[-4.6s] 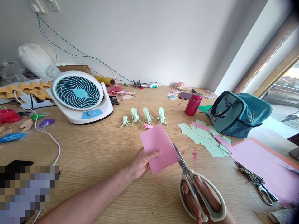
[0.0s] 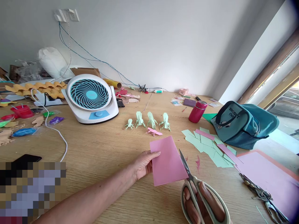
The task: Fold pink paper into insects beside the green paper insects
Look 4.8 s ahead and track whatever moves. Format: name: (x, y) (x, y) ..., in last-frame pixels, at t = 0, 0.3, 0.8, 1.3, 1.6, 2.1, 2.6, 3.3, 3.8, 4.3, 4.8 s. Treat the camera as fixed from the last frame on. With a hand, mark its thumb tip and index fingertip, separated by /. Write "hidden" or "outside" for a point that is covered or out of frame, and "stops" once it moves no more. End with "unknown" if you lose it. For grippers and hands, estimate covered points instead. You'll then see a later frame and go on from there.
pink paper sheet: (168, 161) (169, 162) (170, 162) (170, 162) (170, 164) (170, 164) (171, 164) (170, 164) (173, 167) (173, 167) (174, 169)
left hand: (163, 153)/(163, 153) (165, 154)/(165, 155) (165, 154)/(165, 155) (165, 155)/(166, 155) (166, 156)/(166, 156) (166, 155)/(166, 156) (166, 156)/(166, 156) (166, 156)/(167, 156) (168, 158)/(169, 159) (168, 158)/(169, 159) (169, 160)/(171, 161)
right hand: (199, 183)/(185, 198) (199, 182)/(186, 198) (200, 183)/(187, 197) (199, 182)/(187, 198) (198, 181)/(186, 196) (200, 180)/(186, 194) (201, 182)/(187, 195) (203, 184)/(187, 198) (202, 182)/(186, 195) (200, 182)/(187, 197) (202, 183)/(193, 212)

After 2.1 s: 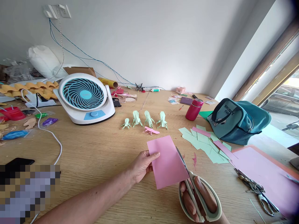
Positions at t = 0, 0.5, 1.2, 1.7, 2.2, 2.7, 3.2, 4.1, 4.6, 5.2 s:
pink paper sheet: (167, 162) (167, 162) (167, 162) (169, 165) (170, 165) (171, 167) (173, 169) (173, 171) (175, 174) (176, 174)
left hand: (163, 154)/(163, 155) (163, 154)/(163, 155) (163, 154)/(164, 155) (164, 156)/(166, 158) (165, 157)/(166, 157) (166, 159)/(168, 160) (166, 159)/(169, 161) (168, 161)/(171, 163) (169, 162)/(172, 165) (169, 163)/(172, 165)
right hand: (196, 177)/(182, 191) (197, 178)/(184, 192) (199, 180)/(184, 195) (198, 179)/(183, 192) (196, 178)/(183, 194) (198, 180)/(190, 208) (197, 179)/(191, 211) (198, 178)/(194, 210) stops

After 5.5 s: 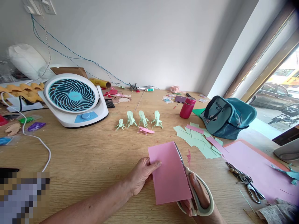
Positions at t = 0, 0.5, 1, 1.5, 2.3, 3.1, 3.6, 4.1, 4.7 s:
white-handled scissors: (190, 175) (190, 175) (190, 174) (200, 163) (192, 162) stops
pink paper sheet: (169, 172) (170, 174) (170, 175) (167, 170) (166, 171) (163, 172) (162, 168) (154, 160) (154, 155)
pink paper sheet: hidden hidden hidden hidden hidden (165, 174) (169, 170) (175, 161) (190, 151)
left hand: (163, 161)/(167, 163) (164, 163)/(168, 164) (164, 163)/(168, 164) (162, 161)/(165, 162) (163, 161)/(164, 162) (165, 165)/(164, 160) (160, 156)/(164, 163) (154, 148)/(154, 155) (152, 147)/(151, 149)
right hand: (191, 175)/(187, 206) (191, 173)/(188, 204) (191, 174)/(188, 201) (199, 162)/(190, 170) (193, 166)/(193, 162) (178, 178)/(183, 188) (181, 173)/(187, 185) (188, 167)/(188, 173) (201, 156)/(200, 159)

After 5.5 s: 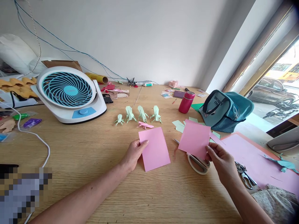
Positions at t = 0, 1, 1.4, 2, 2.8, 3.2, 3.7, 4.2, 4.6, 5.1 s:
pink paper sheet: (154, 149) (158, 151) (162, 155) (162, 156) (162, 169) (163, 173) (167, 161) (173, 175) (191, 186) (179, 197)
left hand: (152, 140)/(151, 143) (154, 142)/(154, 142) (158, 146)/(159, 148) (159, 148)/(158, 148) (162, 163)/(165, 152) (162, 164)/(165, 155) (165, 156)/(163, 147) (167, 164)/(168, 146) (183, 207)/(186, 162) (180, 202)/(190, 191)
right hand: (205, 146)/(203, 145) (187, 161)/(183, 152) (182, 172)/(174, 165) (182, 171)/(174, 166) (183, 170)/(175, 162) (184, 168)/(177, 164) (181, 164)/(179, 152) (185, 163)/(183, 166) (190, 169)/(186, 166) (179, 171)/(176, 161)

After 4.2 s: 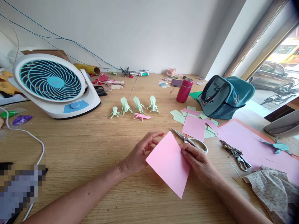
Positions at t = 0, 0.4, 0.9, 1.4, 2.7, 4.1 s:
pink paper sheet: (170, 163) (187, 173) (175, 183) (163, 181) (163, 170) (163, 169)
left hand: (163, 154)/(165, 136) (178, 194)/(182, 151) (176, 188)/(186, 177) (172, 206)/(175, 181) (162, 165)/(167, 167) (172, 179)/(169, 183)
right hand: (182, 151)/(179, 154) (187, 157)/(183, 154) (176, 159)/(173, 150) (187, 173)/(178, 167) (177, 174)/(177, 180) (173, 177)/(174, 180)

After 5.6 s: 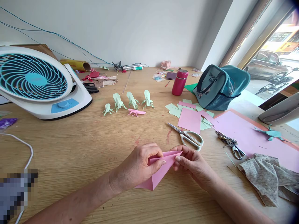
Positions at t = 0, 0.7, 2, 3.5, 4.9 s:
pink paper sheet: (158, 169) (166, 166) (172, 167) (164, 166) (155, 161)
left hand: (162, 160)/(161, 165) (167, 164)/(162, 174) (170, 175)/(167, 183) (163, 159)/(158, 171) (156, 150)/(154, 150)
right hand: (175, 157)/(171, 155) (178, 155)/(173, 151) (181, 154)/(180, 156) (182, 151)/(184, 158) (181, 149)/(183, 158)

